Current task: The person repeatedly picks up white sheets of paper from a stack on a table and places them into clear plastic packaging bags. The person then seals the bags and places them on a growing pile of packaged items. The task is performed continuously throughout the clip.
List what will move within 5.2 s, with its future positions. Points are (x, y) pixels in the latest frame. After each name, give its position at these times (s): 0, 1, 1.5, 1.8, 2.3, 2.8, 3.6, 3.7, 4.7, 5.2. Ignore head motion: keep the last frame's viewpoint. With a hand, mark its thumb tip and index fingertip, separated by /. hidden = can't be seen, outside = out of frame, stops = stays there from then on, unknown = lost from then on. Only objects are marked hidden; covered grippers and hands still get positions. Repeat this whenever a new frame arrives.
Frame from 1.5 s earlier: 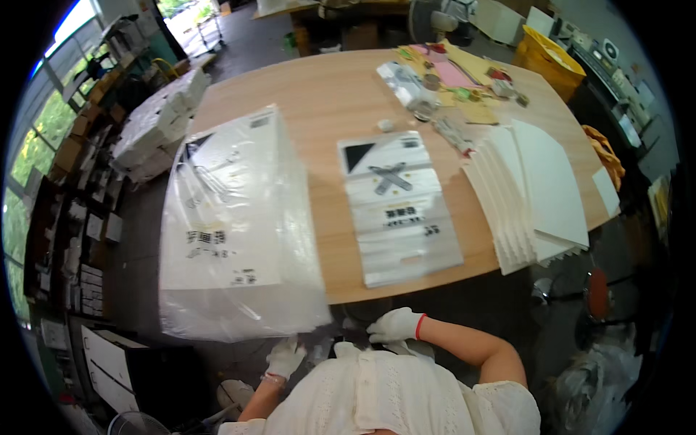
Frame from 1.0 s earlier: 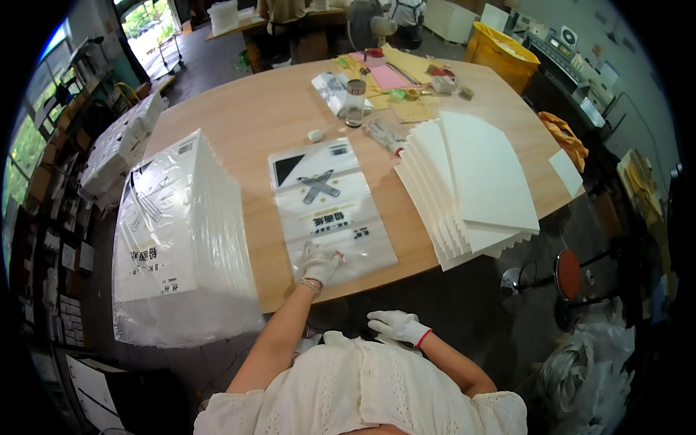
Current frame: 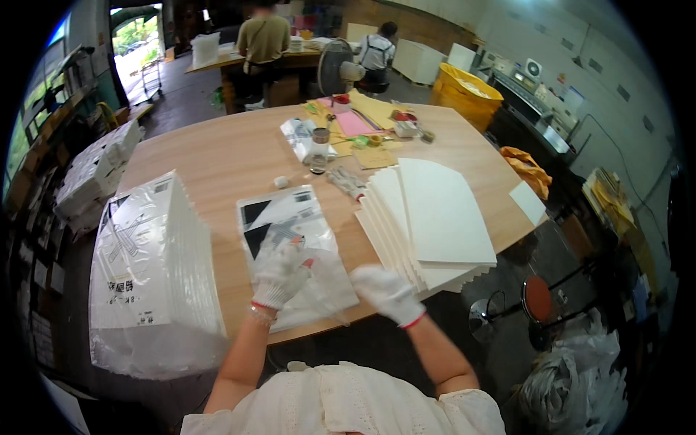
clear printed plastic bag: (299, 250) (300, 263) (305, 260) (303, 252) (314, 268) (313, 295) (132, 250) stops
white paper sheets: (446, 212) (404, 281) (350, 313) (322, 307) (320, 312) (315, 290) (132, 248) stops
clear printed plastic bag: (266, 212) (266, 212) (266, 212) (266, 212) (266, 212) (266, 212) (266, 212) (266, 212) (296, 246) (294, 219)
left hand: (300, 262)/(295, 245) (371, 362)/(379, 320) (367, 318)/(370, 306) (331, 320)/(338, 305) (279, 315)/(275, 309) (277, 363)/(276, 362) (139, 353)/(138, 343) (167, 358)/(167, 350) (272, 253)/(277, 255) (291, 250)/(290, 250)
right hand: (358, 290)/(356, 272) (403, 328)/(398, 312) (363, 335)/(373, 326) (365, 285)/(372, 278) (367, 316)/(373, 311) (370, 367)/(373, 366) (218, 361)/(211, 351) (237, 366)/(230, 355) (330, 280)/(337, 279) (316, 292)/(319, 281)

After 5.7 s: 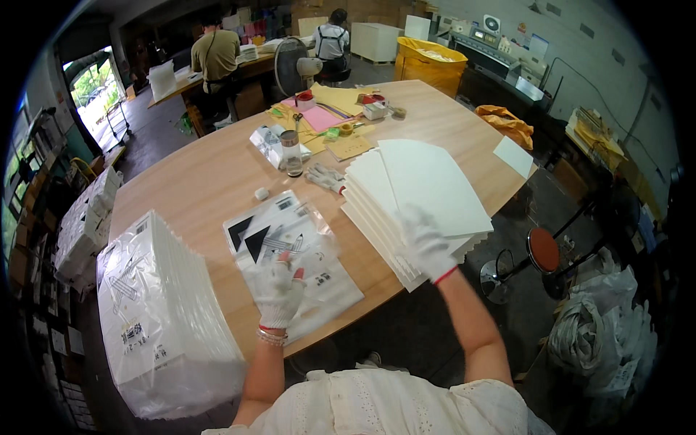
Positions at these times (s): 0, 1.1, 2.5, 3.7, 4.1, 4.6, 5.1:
clear printed plastic bag: (294, 259) (288, 268) (315, 305) (129, 309) stops
white paper sheets: (433, 187) (400, 271) (315, 300) (128, 306) stops
clear printed plastic bag: (256, 223) (256, 223) (256, 223) (256, 223) (276, 269) (276, 261) (273, 257)
left hand: (292, 272)/(286, 255) (303, 284)/(289, 261) (300, 372)/(299, 369) (262, 386)/(265, 383) (308, 302)/(303, 299) (282, 276)/(287, 284) (271, 265)/(272, 263)
right hand: (400, 240)/(402, 227) (397, 320)/(402, 304) (379, 349)/(371, 336) (299, 365)/(297, 359) (354, 339)/(350, 336) (333, 293)/(343, 292) (323, 295)/(326, 285)

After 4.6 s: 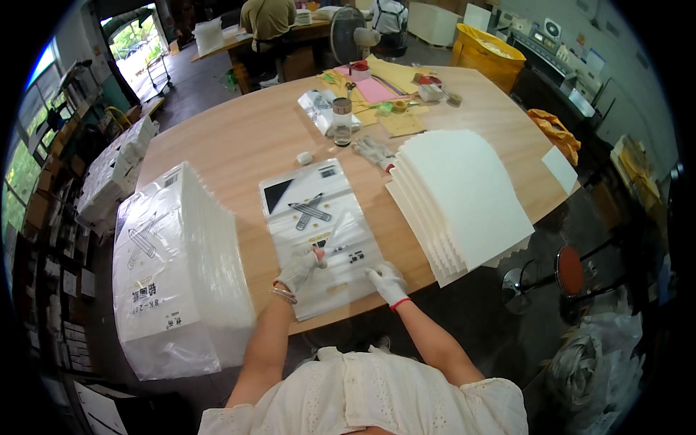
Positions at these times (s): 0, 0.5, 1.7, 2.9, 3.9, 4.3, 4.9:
clear printed plastic bag: (320, 234) (317, 229) (335, 246) (330, 226) (340, 284) (152, 255) (148, 259)
white paper sheets: (475, 196) (475, 196) (437, 279) (349, 287) (339, 275) (149, 248) (148, 257)
left hand: (317, 247)/(321, 256) (308, 233)/(309, 232) (394, 313)/(394, 302) (297, 264)/(295, 260) (314, 335)/(317, 334) (119, 357)/(123, 348) (333, 304)/(330, 299)
right hand: (366, 272)/(376, 273) (357, 274)/(363, 265) (488, 284)/(481, 279) (386, 255)/(387, 235) (392, 313)/(385, 310) (227, 320)/(216, 315) (377, 324)/(373, 320)

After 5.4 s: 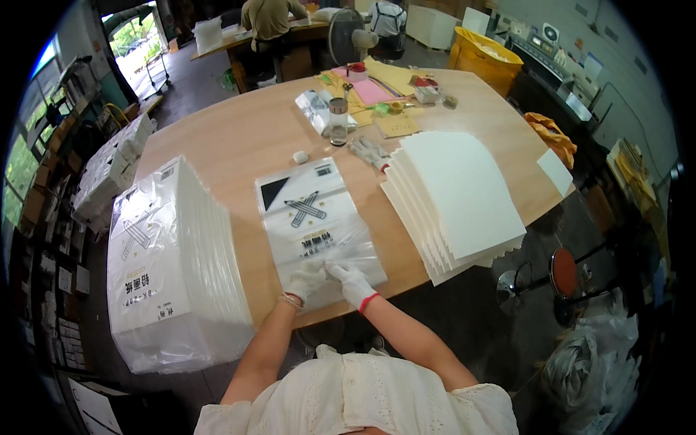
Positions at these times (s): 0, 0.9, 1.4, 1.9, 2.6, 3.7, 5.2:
clear printed plastic bag: (315, 231) (331, 234) (321, 245) (321, 245) (318, 236) (327, 285) (143, 250)
white paper sheets: (468, 192) (468, 192) (439, 257) (420, 255) (339, 287) (327, 280) (143, 247)
clear printed plastic bag: hidden (291, 192) (291, 192) (291, 192) (291, 192) (291, 192) (319, 230)
left hand: (328, 267)/(323, 266) (315, 250)/(311, 229) (397, 290)/(405, 290) (362, 301)/(359, 274) (322, 271)/(319, 265) (305, 347)/(304, 345) (335, 270)/(328, 273)
right hand: (333, 266)/(331, 271) (440, 262)/(447, 238) (436, 320)/(433, 308) (405, 306)/(414, 290) (369, 251)/(378, 239) (399, 323)/(396, 314) (346, 286)/(341, 286)

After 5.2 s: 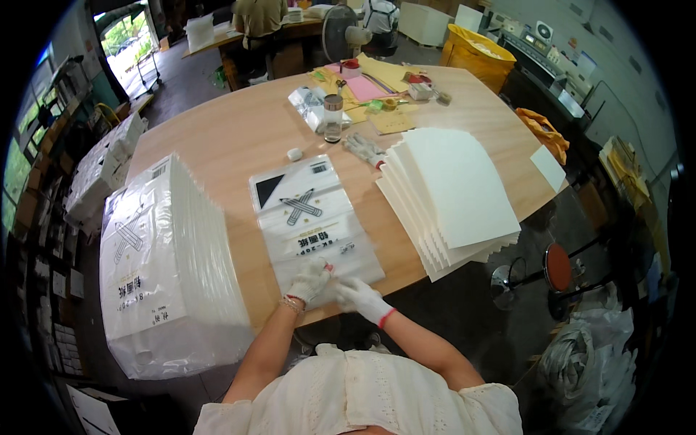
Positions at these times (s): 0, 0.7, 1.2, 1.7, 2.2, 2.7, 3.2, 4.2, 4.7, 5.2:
clear printed plastic bag: (313, 228) (315, 225) (321, 239) (321, 239) (313, 235) (319, 229) (336, 272) (142, 256) (133, 255) (133, 255)
white paper sheets: (463, 187) (463, 187) (475, 189) (429, 270) (376, 286) (344, 279) (338, 282) (140, 248) (133, 252) (133, 252)
clear printed plastic bag: hidden hidden (288, 187) (288, 187) (288, 187) (288, 187) (288, 187) (288, 187) (288, 187) (316, 231)
left hand: (330, 268)/(323, 271) (319, 230)/(317, 220) (385, 287)/(389, 272) (377, 320)/(377, 300) (320, 255)/(312, 233) (337, 270)/(337, 259) (302, 342)/(299, 340) (123, 355)/(126, 348) (294, 338)/(294, 334) (328, 268)/(322, 270)
right hand: (342, 284)/(337, 284) (327, 272)/(324, 258) (461, 226)/(463, 208) (460, 289)/(449, 281) (406, 316)/(408, 303) (378, 247)/(379, 234) (388, 336)/(385, 319) (233, 316)/(227, 315) (330, 329)/(326, 326) (339, 274)/(333, 274)

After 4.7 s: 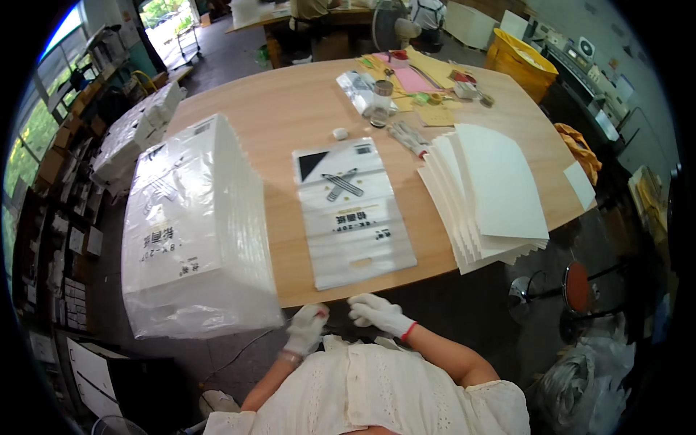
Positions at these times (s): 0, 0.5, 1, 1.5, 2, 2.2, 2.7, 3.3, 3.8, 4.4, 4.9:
clear printed plastic bag: (351, 211) (360, 205) (365, 199) (377, 210) (365, 218) (365, 218) (357, 210) (352, 201) (370, 267) (322, 231) (170, 202)
white paper sheets: (500, 183) (500, 183) (500, 183) (514, 186) (462, 257) (463, 248) (405, 267) (376, 259) (372, 262) (323, 222) (169, 197)
left hand: (317, 313)/(318, 308) (364, 247)/(357, 248) (361, 200)/(361, 187) (363, 228)/(363, 208) (411, 289)/(414, 272) (417, 324)/(425, 287) (364, 206)/(367, 196) (332, 239)/(325, 225) (333, 331)/(334, 328) (301, 318)/(294, 318) (153, 322)/(152, 314)
right hand: (357, 307)/(353, 304) (374, 254)/(367, 253) (358, 235)/(359, 225) (492, 222)/(502, 205) (479, 286)/(468, 288) (447, 287)/(449, 273) (428, 305)/(431, 297) (411, 228)/(414, 216) (410, 332)/(405, 312) (363, 273)/(359, 267) (246, 310)/(238, 302)

